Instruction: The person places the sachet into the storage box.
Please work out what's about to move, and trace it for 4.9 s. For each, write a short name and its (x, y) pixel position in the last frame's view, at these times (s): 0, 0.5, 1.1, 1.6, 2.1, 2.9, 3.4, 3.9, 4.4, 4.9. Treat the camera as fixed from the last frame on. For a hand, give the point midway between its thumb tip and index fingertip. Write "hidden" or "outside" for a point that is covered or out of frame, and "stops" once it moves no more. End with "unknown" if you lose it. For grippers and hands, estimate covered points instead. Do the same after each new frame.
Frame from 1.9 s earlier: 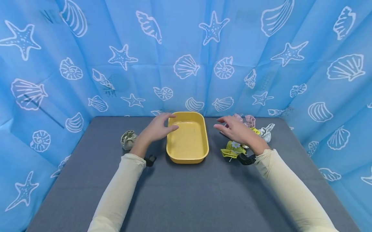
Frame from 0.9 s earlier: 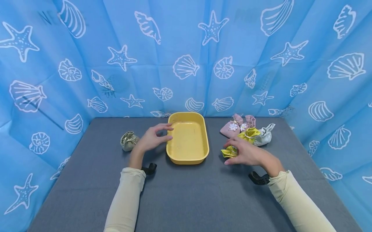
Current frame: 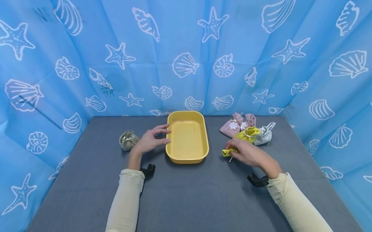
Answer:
yellow sachet with white flower: (230, 151) (233, 147) (229, 140) (218, 131) (202, 118) (193, 117) (191, 120) stops
right hand: (232, 151) (238, 139) (235, 129) (225, 115) (212, 105) (199, 105) (195, 108) (195, 110) (195, 110) (200, 107)

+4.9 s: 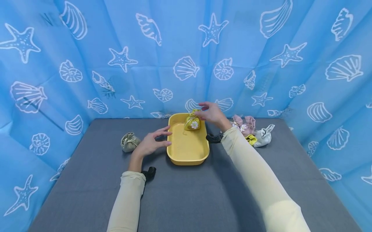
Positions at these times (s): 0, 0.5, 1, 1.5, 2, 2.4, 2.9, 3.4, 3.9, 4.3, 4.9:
yellow sachet with white flower: (249, 141) (249, 141) (249, 141) (249, 141) (249, 141) (243, 143) (243, 142) (237, 138) (226, 125) (212, 123) (195, 123)
right hand: (200, 109) (209, 107) (228, 121) (244, 130) (247, 140) (246, 142) (248, 138) (245, 132) (233, 118) (220, 113) (201, 114)

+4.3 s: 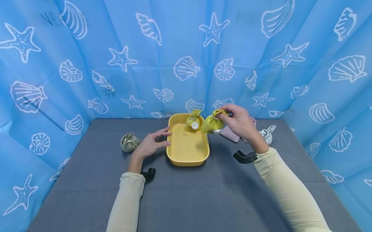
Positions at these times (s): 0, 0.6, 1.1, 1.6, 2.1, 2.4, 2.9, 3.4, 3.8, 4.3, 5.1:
yellow sachet with white flower: (212, 124) (194, 124) (193, 128) stops
right hand: (220, 113) (202, 115) (199, 121) (198, 122) (198, 121) (197, 120) (201, 117) (217, 114) (231, 115) (234, 118) (236, 119)

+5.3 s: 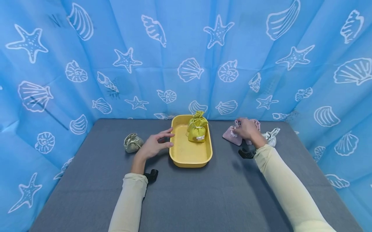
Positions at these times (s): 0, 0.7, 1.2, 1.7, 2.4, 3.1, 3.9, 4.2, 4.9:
pink sachet with white flower: (233, 134) (229, 133) (221, 124) (207, 127) (200, 139) (197, 146) stops
right hand: (237, 127) (234, 124) (231, 114) (214, 117) (203, 129) (199, 138) (211, 130) (227, 121) (252, 118)

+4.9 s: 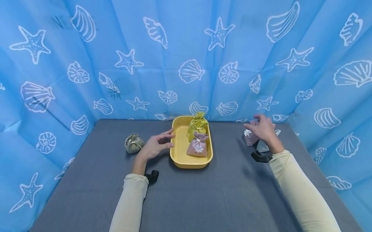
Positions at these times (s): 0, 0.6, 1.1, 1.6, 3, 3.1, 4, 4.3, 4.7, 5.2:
pink sachet with white flower: (251, 135) (248, 135) (243, 134) (230, 127) (186, 111) (184, 111) (180, 119) (179, 120) (180, 120) (179, 124)
right hand: (253, 119) (250, 130) (249, 124) (240, 115) (192, 99) (191, 99) (182, 110) (182, 110) (184, 108) (182, 113)

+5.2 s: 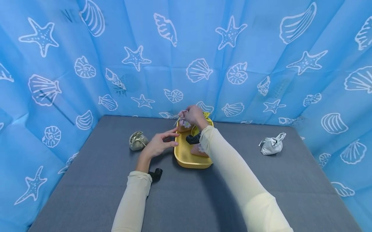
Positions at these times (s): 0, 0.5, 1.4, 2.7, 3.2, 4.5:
right hand: (188, 112) (191, 116) (191, 106) (249, 110) (272, 117) (276, 140)

